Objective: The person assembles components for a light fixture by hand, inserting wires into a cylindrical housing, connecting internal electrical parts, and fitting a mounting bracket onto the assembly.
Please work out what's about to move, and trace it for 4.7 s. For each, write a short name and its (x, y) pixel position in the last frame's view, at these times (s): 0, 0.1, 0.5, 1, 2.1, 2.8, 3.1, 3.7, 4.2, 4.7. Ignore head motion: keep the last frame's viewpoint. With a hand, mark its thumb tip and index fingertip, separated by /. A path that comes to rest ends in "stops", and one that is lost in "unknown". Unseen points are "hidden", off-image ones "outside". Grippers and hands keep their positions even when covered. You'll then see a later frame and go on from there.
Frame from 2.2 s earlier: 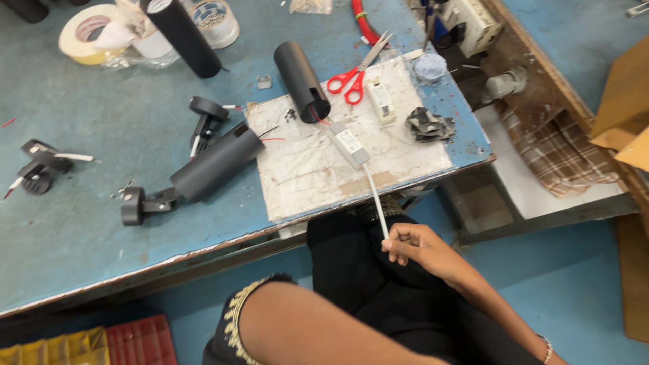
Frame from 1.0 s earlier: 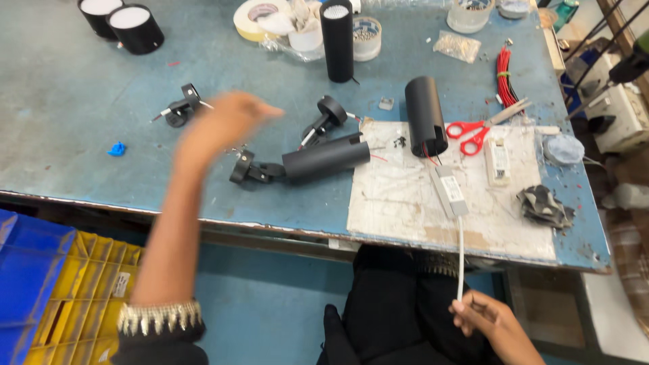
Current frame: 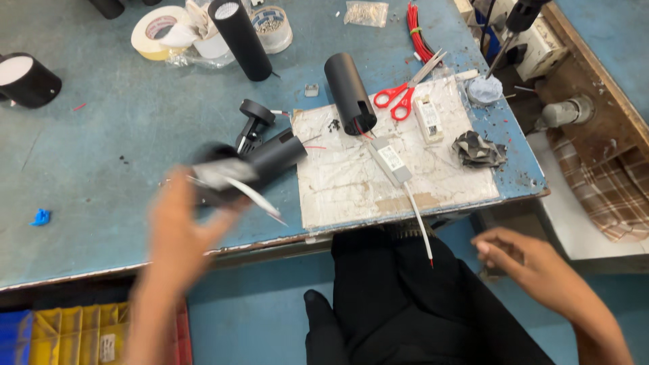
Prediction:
black mounting bracket with white wire: (218, 174) (299, 216) (311, 215) (166, 129) (175, 139) stops
black mounting bracket without wire: (183, 211) (183, 211) (183, 211) (183, 211) (357, 276) (390, 272) (386, 272) (383, 270) stops
LED driver with white cable: (390, 161) (390, 161) (390, 161) (394, 163) (399, 158) (402, 163) (397, 164) (399, 164) (401, 165) (404, 161)
left hand: (243, 210)/(208, 175) (310, 246)/(279, 191) (332, 222)/(301, 201) (188, 144)/(159, 134) (356, 297)/(345, 255) (387, 286)/(383, 259) (388, 285)/(380, 260) (390, 286)/(376, 258) stops
right hand: (485, 250)/(474, 244) (470, 243)/(458, 243) (439, 269)/(423, 252) (428, 257)/(419, 247) (441, 241)/(428, 243) (414, 255)/(409, 249) (408, 261)/(405, 254) (413, 248)/(403, 247) (412, 248)/(404, 245) (416, 242)/(406, 243)

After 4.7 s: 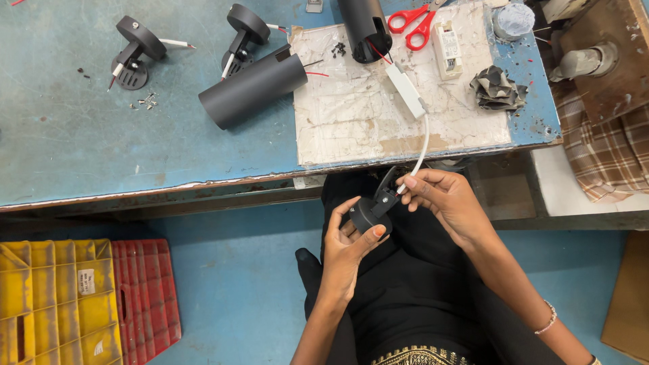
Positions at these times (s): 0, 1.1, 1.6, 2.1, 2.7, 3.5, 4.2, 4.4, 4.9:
black mounting bracket without wire: (374, 208) (347, 199) (324, 130) (338, 135) (352, 136) (351, 140) (351, 141) (353, 139) (343, 126)
LED driver with white cable: (406, 91) (414, 85) stops
left hand: (381, 229)/(362, 201) (349, 217)/(335, 195) (305, 137)/(317, 135) (302, 141)/(349, 150) (353, 159)/(345, 133) (351, 161)/(343, 136) (360, 156)/(346, 134) (360, 153)/(348, 132) (360, 138)/(345, 118)
right hand: (411, 182)/(399, 183) (442, 168)/(429, 175) (466, 142)/(480, 127) (354, 174)/(344, 146) (371, 154)/(362, 130) (363, 159)/(359, 133) (370, 160)/(361, 132) (375, 159)/(369, 134) (383, 171)/(385, 153)

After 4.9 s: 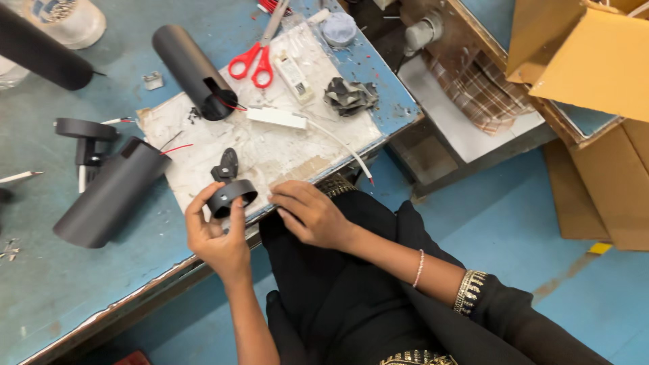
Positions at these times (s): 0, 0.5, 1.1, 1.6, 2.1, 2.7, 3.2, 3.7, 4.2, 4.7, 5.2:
black mounting bracket without wire: (230, 187) (241, 190) (229, 195) (232, 193) (234, 193) (225, 197) (217, 198) (214, 203) (212, 205) (214, 196) (238, 187)
black cylindrical housing: (195, 72) (195, 72) (195, 72) (195, 72) (195, 72) (195, 72) (195, 72) (195, 72) (180, 78) (201, 82) (201, 82)
left hand: (242, 199)/(217, 187) (246, 201)/(221, 192) (234, 201)/(211, 193) (237, 199)/(214, 192) (242, 199)/(218, 190) (236, 207)/(213, 197) (236, 210)/(211, 199) (234, 213)/(210, 203) (232, 214)/(206, 206) (236, 209)/(208, 199) (256, 211)/(233, 200)
right hand: (283, 214)/(276, 200) (339, 239)/(328, 214) (354, 265)/(356, 264) (351, 272)/(353, 267) (344, 260)/(345, 258) (295, 163)/(295, 150) (304, 206)/(304, 194) (282, 186)/(269, 160) (184, 124)/(167, 79) (178, 50)/(171, 17) outside

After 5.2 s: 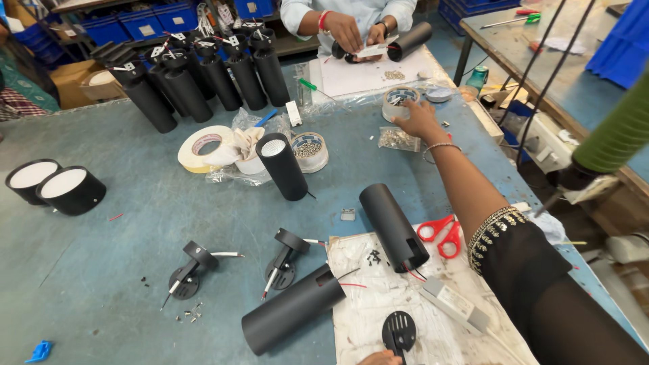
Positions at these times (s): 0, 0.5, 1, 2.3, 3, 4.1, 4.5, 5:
black mounting bracket without wire: (400, 337) (400, 350) outside stops
round tape-roll container of screws: (401, 104) (376, 116) outside outside outside outside stops
left hand: (400, 364)/(387, 345) outside/(390, 352) outside outside outside outside stops
right hand: (393, 122)/(405, 103) (382, 139)/(395, 121) outside outside outside outside outside outside

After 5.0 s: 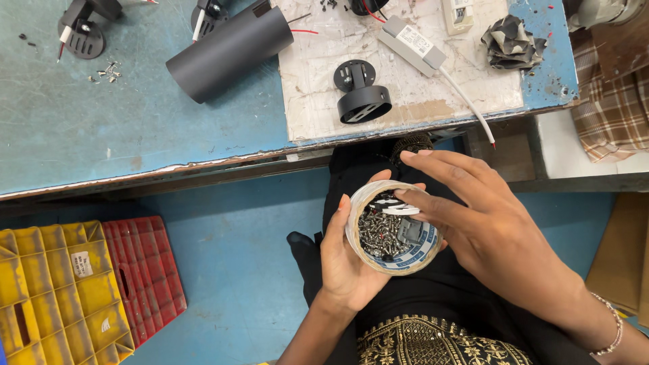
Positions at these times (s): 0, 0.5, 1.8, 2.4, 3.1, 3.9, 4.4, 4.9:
white plastic ring: (402, 209) (246, 80) stops
right hand: (430, 224)/(404, 194) (423, 238)/(419, 221) (404, 247)/(401, 235) (459, 192)/(439, 201) (479, 186)/(478, 183) (414, 251)/(378, 234) (429, 239)/(399, 218) (431, 225)/(407, 211)

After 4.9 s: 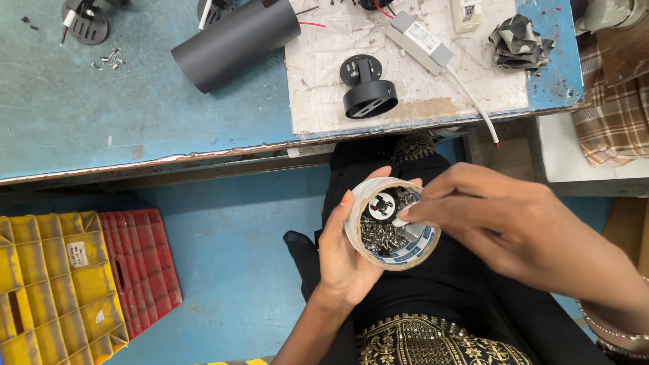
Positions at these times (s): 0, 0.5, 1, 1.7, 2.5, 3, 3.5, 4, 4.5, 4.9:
black mounting bracket without wire: (367, 89) (367, 89) (367, 89) (367, 89) (359, 89) (348, 97) (348, 93) (358, 96) (388, 89) (379, 92)
round tape-roll container of screws: (392, 223) (392, 222) (356, 200) (259, 88) (256, 84) stops
small metal screw: hidden (443, 219) (440, 123) (413, 101) (381, 95) (361, 98) (364, 96) (375, 97) (403, 84) (388, 89)
left hand: (346, 195)/(389, 170) (344, 192)/(387, 169) (302, 189)/(346, 162) (303, 97)/(256, 69) (363, 119)/(348, 108) (354, 119)/(350, 108) (346, 117)/(338, 107) (361, 116)/(354, 84) (385, 115)/(374, 104) (384, 120)/(375, 106)
right hand: (439, 228)/(415, 213) (458, 228)/(449, 212) (448, 129)/(448, 112) (419, 106)/(419, 95) (388, 104)/(388, 93) (368, 107)/(369, 98) (373, 104)/(372, 96) (384, 107)/(382, 97) (413, 92)/(414, 82) (397, 98)/(398, 88)

